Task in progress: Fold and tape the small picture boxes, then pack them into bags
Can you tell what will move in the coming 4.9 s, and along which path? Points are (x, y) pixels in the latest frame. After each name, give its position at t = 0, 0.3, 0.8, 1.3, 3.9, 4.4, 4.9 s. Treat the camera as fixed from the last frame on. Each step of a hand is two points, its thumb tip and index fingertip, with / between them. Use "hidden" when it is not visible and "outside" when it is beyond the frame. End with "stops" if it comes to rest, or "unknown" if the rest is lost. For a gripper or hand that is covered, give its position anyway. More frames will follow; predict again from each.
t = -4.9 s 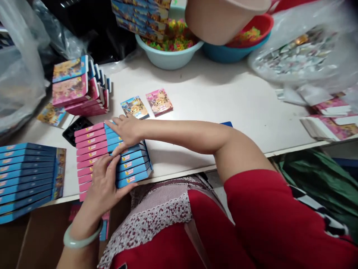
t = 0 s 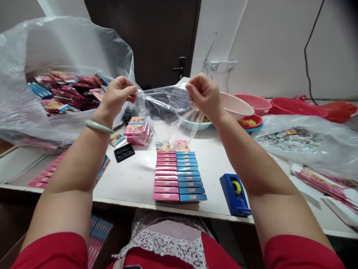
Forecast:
tray of pink and blue picture boxes: (178, 176) (178, 176) (178, 176) (178, 176) (178, 176) (178, 177) (176, 187)
clear plastic bag: (167, 116) (171, 125) (178, 107) (193, 134) (173, 125) (177, 147) (176, 148)
left hand: (140, 87)/(132, 88) (139, 83)/(132, 89) (164, 103)/(157, 97) (193, 133)/(188, 133) (138, 123)/(141, 120) unknown
right hand: (182, 87)/(184, 90) (188, 111)/(192, 111) (195, 115)/(199, 123) (201, 115)/(203, 127) (206, 128)/(204, 125) (192, 156)/(190, 160) (192, 162)/(191, 163)

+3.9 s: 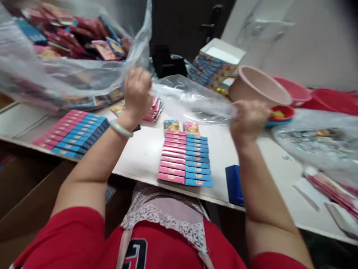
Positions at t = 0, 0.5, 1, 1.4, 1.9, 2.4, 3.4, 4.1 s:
tray of pink and blue picture boxes: (186, 160) (184, 159) (182, 168) (187, 163) stops
clear plastic bag: (191, 100) (187, 128) (186, 129) (187, 132) (192, 130) (186, 169) (185, 175) (187, 182)
right hand: (232, 111)/(230, 106) (202, 140)/(200, 143) (201, 146)/(199, 147) (212, 151)/(215, 142) (218, 147)/(214, 146) (213, 223)/(208, 221) (211, 200)/(207, 204) (207, 211)/(218, 199)

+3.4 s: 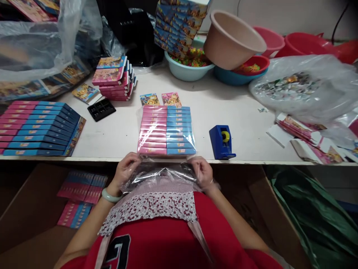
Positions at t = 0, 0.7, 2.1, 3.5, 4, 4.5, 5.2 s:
clear plastic bag: (167, 146) (170, 152) (156, 161) (148, 163) (158, 157) (164, 153) (167, 159)
thin adhesive backing strip: hidden hidden (130, 160) (111, 170) hidden hidden hidden
left hand: (139, 161)/(140, 163) (140, 173)/(131, 166) (122, 164)/(130, 163) (109, 171)/(117, 166) unknown
right hand: (194, 162)/(192, 166) (192, 172)/(201, 160) (130, 153)/(129, 154) (102, 158)/(110, 163) unknown

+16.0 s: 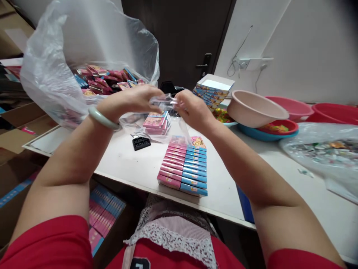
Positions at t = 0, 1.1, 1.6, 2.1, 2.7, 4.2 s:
tray of pink and blue picture boxes: (184, 169) (184, 169) (184, 166) (178, 179) (179, 172) (183, 167)
clear plastic bag: (167, 120) (189, 119) (188, 142) (185, 143) (188, 142) (181, 181)
left hand: (164, 107)/(162, 96) (162, 123)/(159, 117) (177, 147)/(176, 147) (173, 147)/(171, 151) (171, 143)/(165, 145) (151, 187)/(152, 188)
right hand: (174, 106)/(175, 107) (225, 133)/(232, 129) (201, 158)/(201, 160) (198, 162)/(198, 161) (202, 153)/(203, 150) (210, 201)/(206, 204)

